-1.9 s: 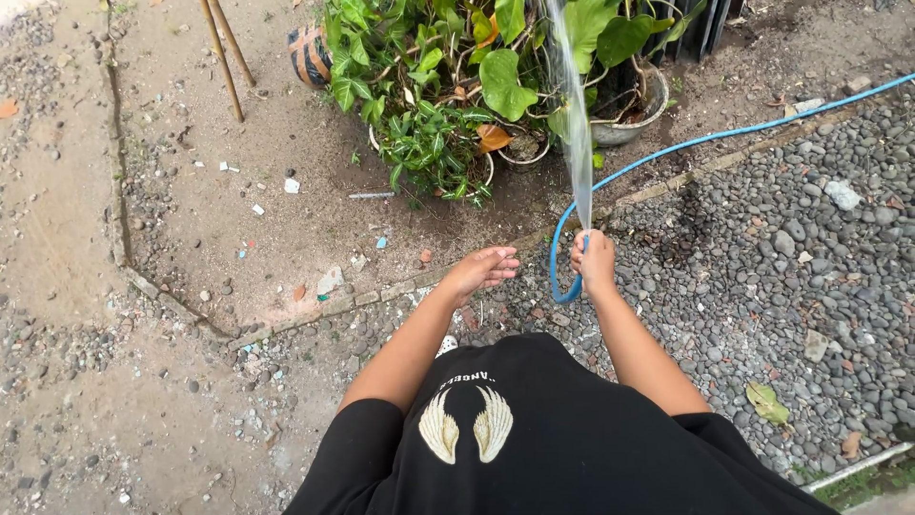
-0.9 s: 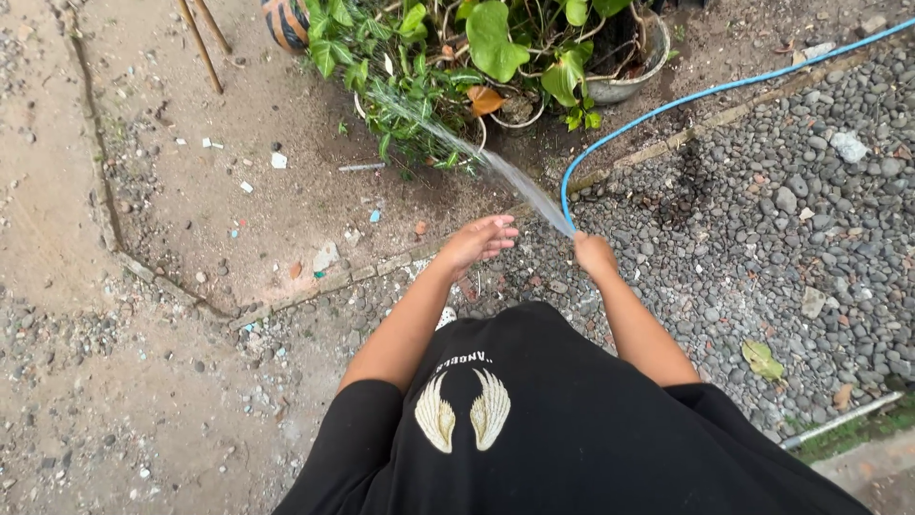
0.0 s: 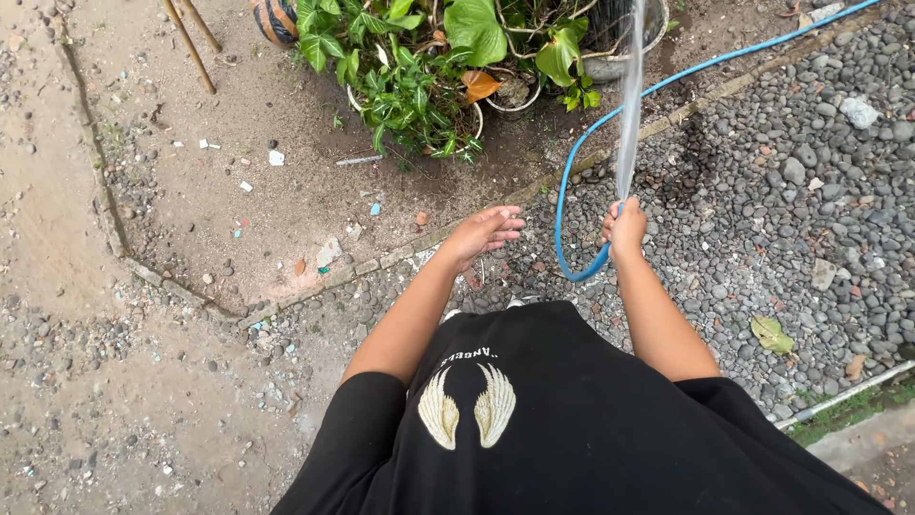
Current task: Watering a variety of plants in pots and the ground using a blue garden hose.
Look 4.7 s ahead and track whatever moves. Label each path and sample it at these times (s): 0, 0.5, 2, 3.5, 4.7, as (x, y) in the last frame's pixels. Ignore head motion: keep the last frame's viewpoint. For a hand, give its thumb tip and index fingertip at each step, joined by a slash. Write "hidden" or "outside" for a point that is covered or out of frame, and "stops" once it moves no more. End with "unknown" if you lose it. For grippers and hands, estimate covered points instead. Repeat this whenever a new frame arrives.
blue garden hose: (600, 122) (601, 120) (527, 187) (548, 183) (650, 144)
left hand: (506, 212)/(520, 211) (500, 217)/(514, 216) (421, 290)/(439, 286) (436, 298)/(453, 293) (654, 240)/(662, 240)
right hand: (628, 197)/(615, 213) (596, 207)/(588, 223) (550, 252)/(540, 267) (557, 263)/(549, 278) (694, 241)/(684, 260)

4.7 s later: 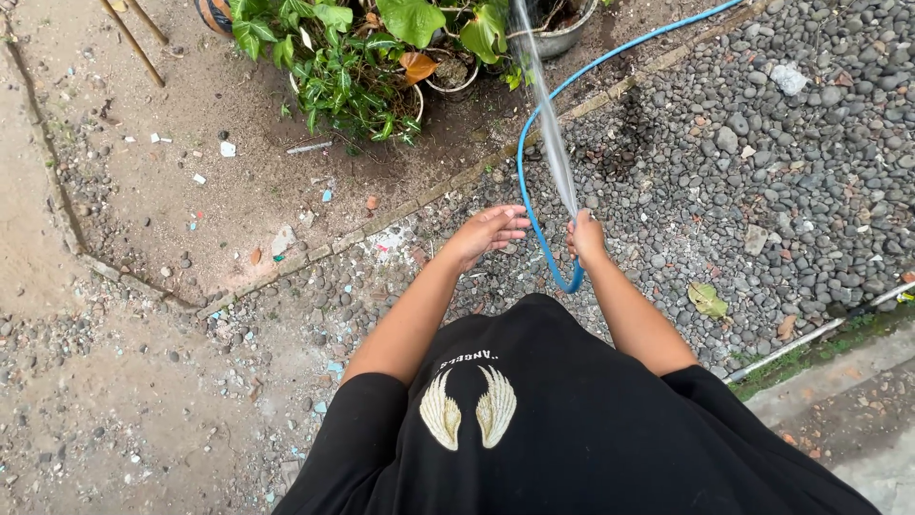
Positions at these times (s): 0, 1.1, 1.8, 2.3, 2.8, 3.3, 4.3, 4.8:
blue garden hose: (532, 119) (567, 114) (638, 2) outside outside outside outside outside
left hand: (512, 209)/(526, 209) (618, 191)/(618, 180) (746, 51)/(725, 80) outside outside outside outside outside
right hand: (579, 211)/(571, 230) (645, 118)/(621, 143) outside outside outside outside outside outside

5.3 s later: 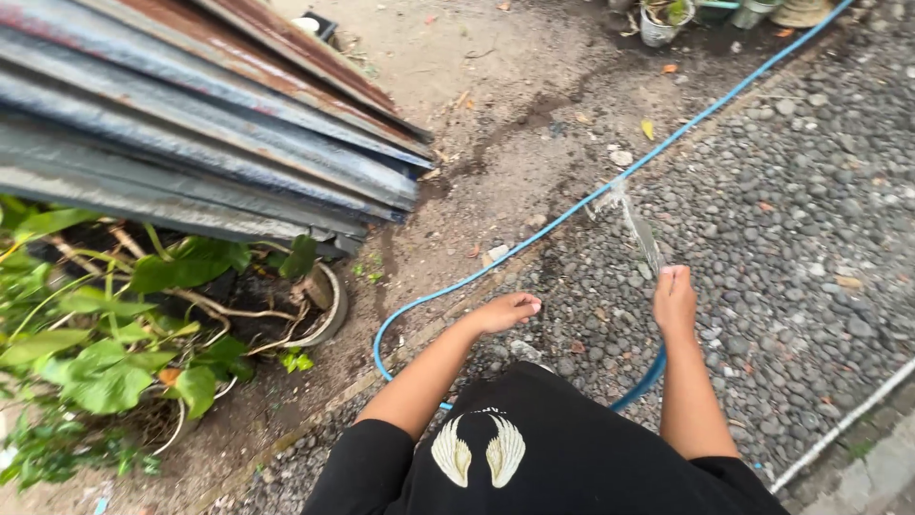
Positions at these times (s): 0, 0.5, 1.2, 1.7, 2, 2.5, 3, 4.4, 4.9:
blue garden hose: (443, 292) (381, 334) (371, 352) (389, 336) (434, 318) (501, 275) (511, 245) (655, 67) outside
left hand: (539, 307)/(541, 304) (447, 353)/(454, 343) (449, 379)/(459, 366) (473, 353)/(479, 346) (539, 325)/(541, 319) (663, 272)/(662, 268) (667, 232)/(668, 232) outside/(500, 6) outside
right hand: (663, 267)/(669, 272) (607, 285)/(613, 289) (658, 273)/(650, 277) (646, 276)/(636, 279) (722, 249)/(710, 254) outside (797, 163)/(812, 171) outside outside

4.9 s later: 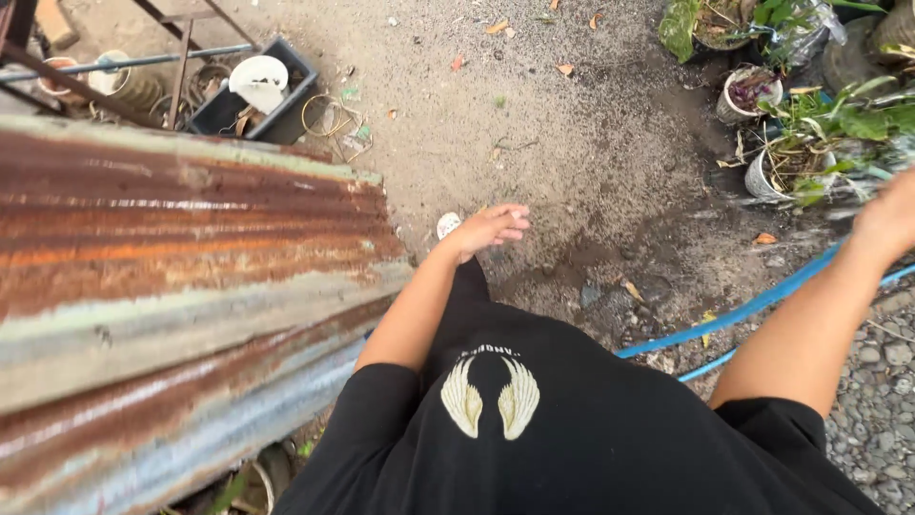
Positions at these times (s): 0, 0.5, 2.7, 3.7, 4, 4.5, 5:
blue garden hose: (736, 316) (675, 193) outside outside outside outside outside
left hand: (516, 220)/(526, 215) (421, 10)/(433, 18) outside outside outside outside outside
right hand: (914, 187)/(895, 199) (784, 45)/(762, 56) outside outside outside outside outside

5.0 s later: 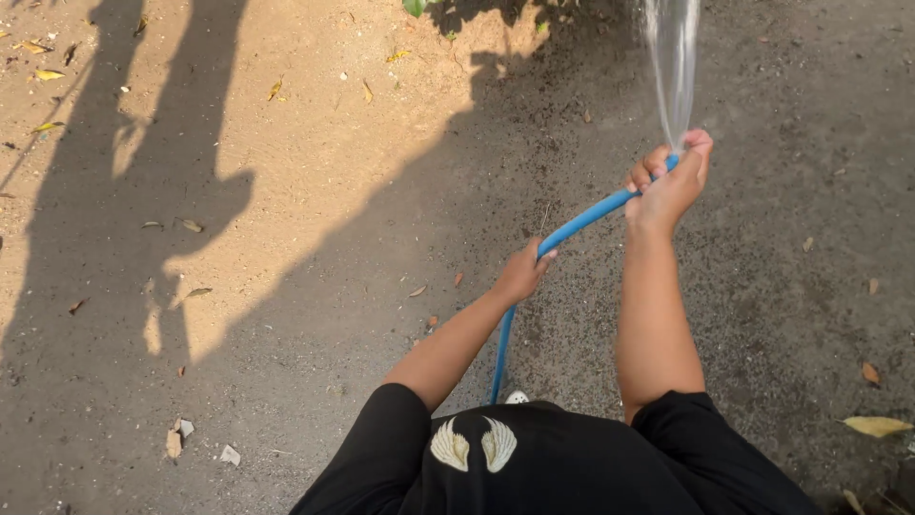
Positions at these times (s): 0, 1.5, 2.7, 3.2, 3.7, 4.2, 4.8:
blue garden hose: (548, 246) (489, 271) (502, 268) (535, 244) (611, 218) (715, 149) (722, 163)
left hand: (554, 254)/(544, 255) (468, 256)/(480, 248) (501, 283)/(512, 255) (534, 256)/(524, 253) (604, 227)/(600, 220) (700, 159)/(709, 137) (716, 177)/(711, 154)
right hand: (689, 145)/(683, 143) (594, 198)/(595, 186) (591, 206)/(587, 202) (614, 201)/(609, 197) (688, 183)/(687, 179) (815, 110)/(812, 104) (805, 93)/(804, 86)

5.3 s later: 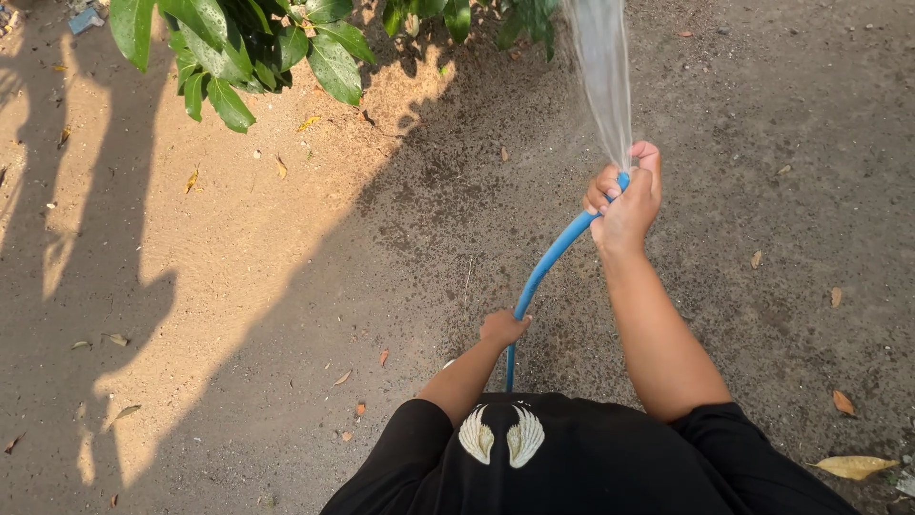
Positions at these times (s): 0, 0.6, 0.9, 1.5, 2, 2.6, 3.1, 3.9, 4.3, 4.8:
blue garden hose: (538, 275) (506, 244) (561, 202) (615, 143) (597, 164) (578, 182) (589, 189) (571, 145) (546, 154) (544, 209)
left hand: (533, 320)/(518, 328) (495, 268)/(484, 286) (528, 219)/(527, 226) (559, 155)/(547, 162) (574, 204)/(560, 207) (579, 191)/(567, 194) (596, 195)/(585, 197) (576, 147)/(575, 166) (549, 153)/(547, 174) (547, 207)/(538, 228)
right hand: (629, 167)/(630, 154) (580, 104)/(577, 98) (673, 78)/(669, 67) (804, 25)/(793, 24) (727, 63)/(724, 58) (613, 129)/(610, 125) (592, 134)/(588, 131) (601, 69)/(597, 63) (577, 81)/(569, 82) (575, 156)/(567, 159)

